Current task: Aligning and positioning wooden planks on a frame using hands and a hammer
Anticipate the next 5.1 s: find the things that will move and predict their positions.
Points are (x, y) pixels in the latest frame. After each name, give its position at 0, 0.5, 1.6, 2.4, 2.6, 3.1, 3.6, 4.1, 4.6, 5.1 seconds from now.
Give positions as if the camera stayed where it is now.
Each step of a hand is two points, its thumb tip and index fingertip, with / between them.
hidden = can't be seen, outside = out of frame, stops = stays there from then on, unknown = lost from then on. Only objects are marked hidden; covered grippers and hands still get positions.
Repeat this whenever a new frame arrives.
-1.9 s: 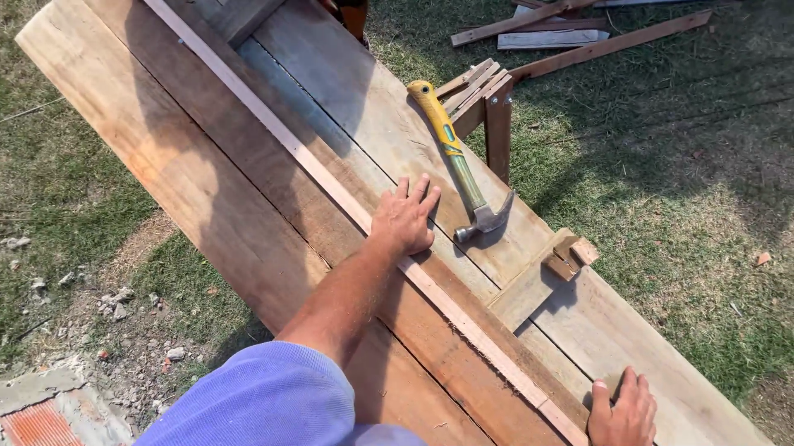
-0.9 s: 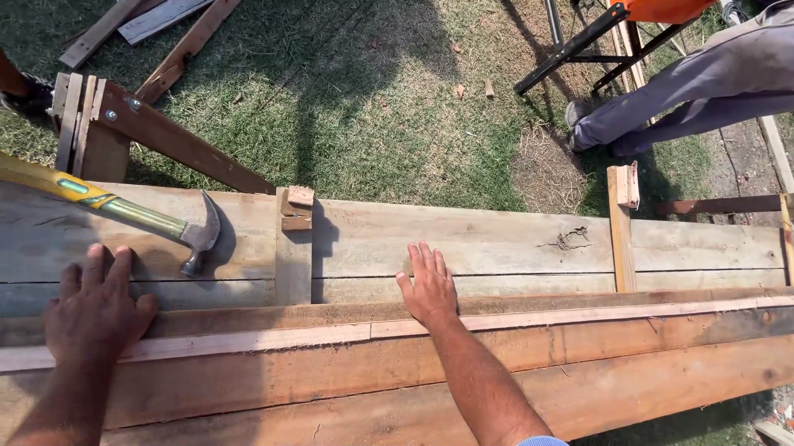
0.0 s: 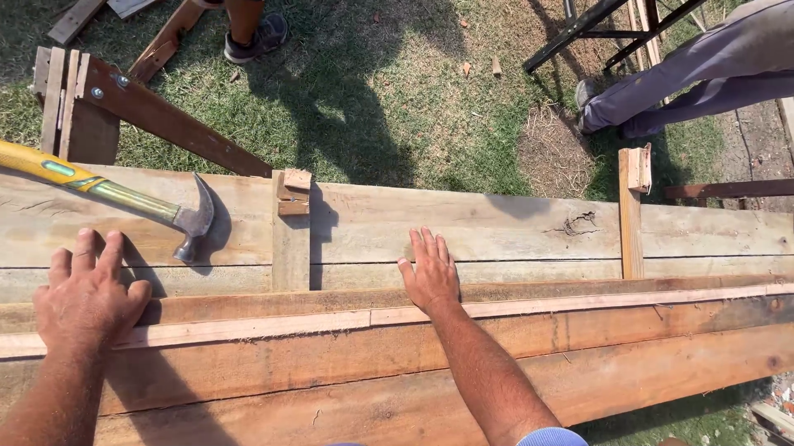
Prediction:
left hand: (138, 287)/(116, 243) (139, 286)/(116, 240) (140, 286)/(118, 237) (142, 284)/(117, 234) (142, 284)/(118, 233) (146, 283)/(121, 234) (145, 282)/(120, 234) (155, 271)/(131, 225) (157, 276)/(130, 230) (143, 282)/(120, 236)

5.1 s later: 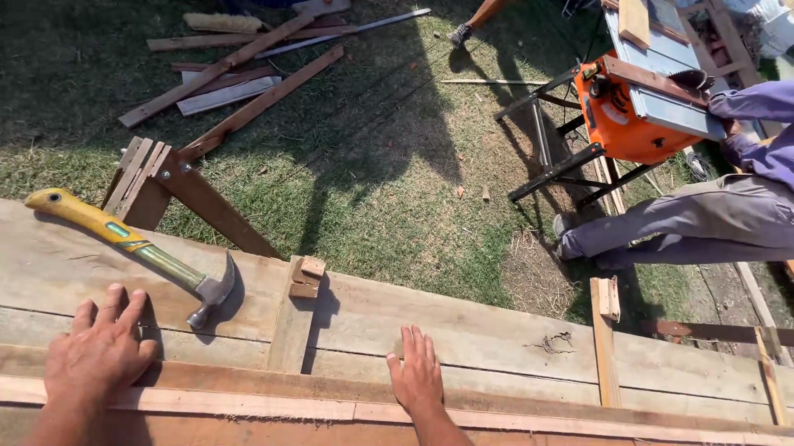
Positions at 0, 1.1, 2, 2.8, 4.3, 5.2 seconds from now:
left hand: (147, 342)/(140, 295) (153, 341)/(146, 294) (164, 333)/(154, 289) stops
right hand: (391, 355)/(405, 327) (395, 356)/(408, 329) (407, 356)/(414, 323) (403, 351)/(414, 323) stops

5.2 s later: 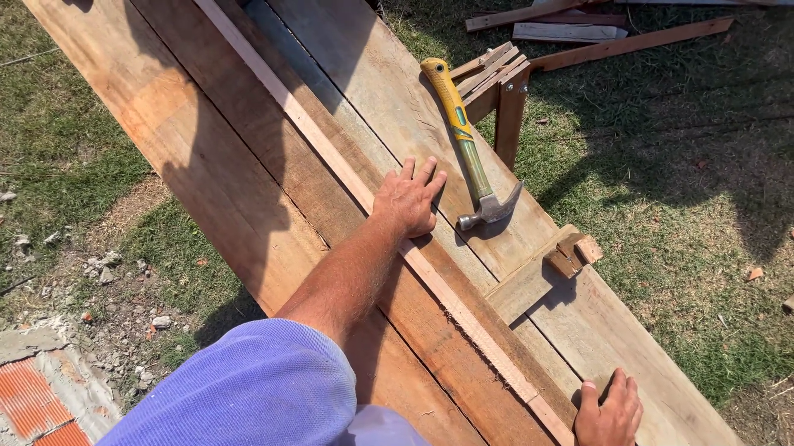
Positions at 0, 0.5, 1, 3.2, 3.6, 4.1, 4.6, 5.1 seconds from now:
left hand: (431, 213)/(444, 173) (431, 214)/(444, 174) (428, 214)/(444, 174) (402, 204)/(423, 168) (398, 210)/(412, 180) (416, 213)/(431, 176) (421, 219)/(437, 178) (421, 219)/(437, 178)
right hand: (589, 383)/(619, 369) (586, 381)/(615, 363) (586, 382)/(610, 360) (568, 378)/(598, 357) (570, 378)/(597, 357) (568, 380)/(593, 357) (578, 383)/(602, 362) (577, 384)/(601, 362)

